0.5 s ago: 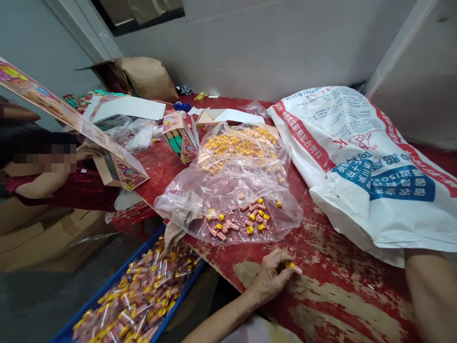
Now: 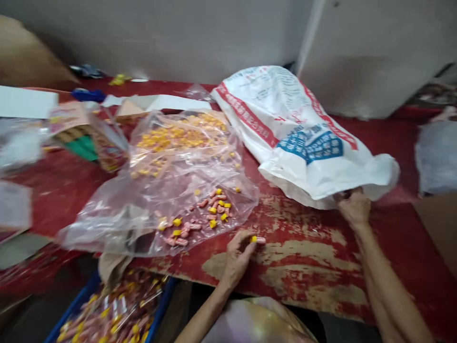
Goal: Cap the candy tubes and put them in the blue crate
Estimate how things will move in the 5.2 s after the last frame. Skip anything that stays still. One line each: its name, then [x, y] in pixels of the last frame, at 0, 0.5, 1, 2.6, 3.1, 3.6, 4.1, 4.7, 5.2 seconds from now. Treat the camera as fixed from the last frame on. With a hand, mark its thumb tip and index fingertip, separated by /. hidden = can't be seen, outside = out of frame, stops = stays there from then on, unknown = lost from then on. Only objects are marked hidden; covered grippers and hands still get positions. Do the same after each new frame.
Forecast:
pink candy tube with yellow cap: [258, 240] [267, 239] [270, 244] [283, 224] stops
pink candy tube with yellow cap: hidden hidden hidden hidden [223, 202] [232, 223] [264, 233] [264, 239] [269, 243]
left hand: [255, 242]/[255, 237] [263, 244]/[257, 232] [261, 249]/[265, 240] [241, 188]/[238, 190] [224, 202]/[229, 201] [232, 223]/[234, 218] [263, 237]/[262, 230] [262, 241]/[259, 234] [267, 244]/[267, 239]
right hand: [335, 192]/[343, 190] [289, 245]/[293, 238] [269, 250]/[266, 240] [341, 192]/[340, 193] unknown

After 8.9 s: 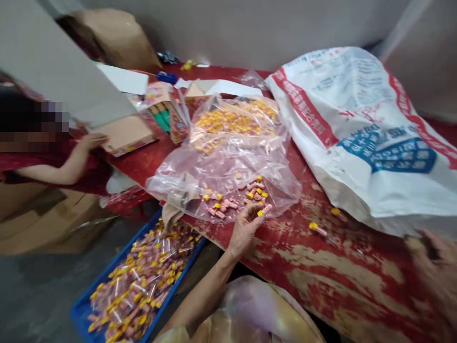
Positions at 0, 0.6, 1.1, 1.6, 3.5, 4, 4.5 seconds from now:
pink candy tube with yellow cap: [264, 211] [300, 242] [305, 250] [309, 248] hidden hidden [316, 228]
left hand: [268, 214]/[264, 207] [300, 245]/[294, 236] [297, 250]/[301, 242] [291, 242]/[298, 240] unknown
right hand: [395, 242]/[394, 232] [319, 259]/[313, 248] [305, 254]/[303, 246] [313, 251]/[309, 254] unknown

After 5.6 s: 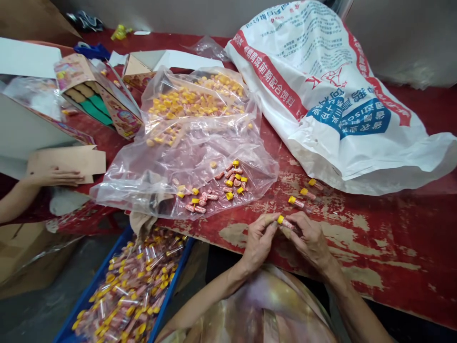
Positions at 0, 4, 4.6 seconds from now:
pink candy tube with yellow cap: [286, 223] [294, 200] [294, 200]
pink candy tube with yellow cap: hidden [263, 210] [284, 222]
left hand: [279, 224]/[283, 217] [261, 213]/[255, 207] [281, 225]/[284, 223]
right hand: [285, 227]/[285, 222] [306, 225]/[301, 214] [287, 228]/[287, 224]

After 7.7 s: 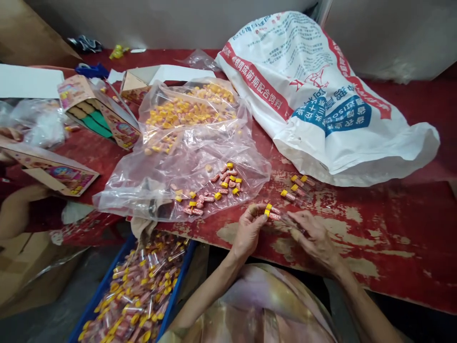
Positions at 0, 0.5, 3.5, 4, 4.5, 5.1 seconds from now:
pink candy tube with yellow cap: [272, 215] [278, 220] [285, 204] stops
pink candy tube with yellow cap: hidden hidden hidden [241, 202] [251, 208] [275, 221]
left hand: [269, 215]/[265, 208] [273, 220]/[270, 214] [222, 183]/[226, 174] [240, 205]/[238, 201] [250, 209]/[246, 204] [270, 221]/[271, 216]

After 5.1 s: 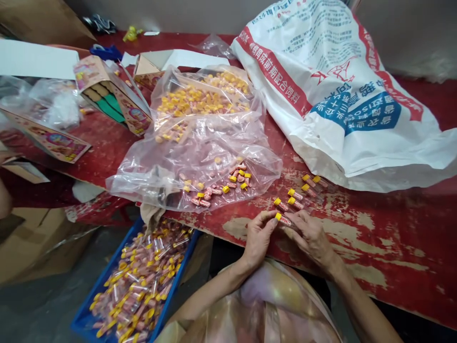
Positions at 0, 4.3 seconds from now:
pink candy tube with yellow cap: [283, 220] [297, 212]
left hand: [278, 220]/[279, 215] [242, 195]/[237, 190]
right hand: [290, 227]/[284, 215] [371, 166]/[377, 166]

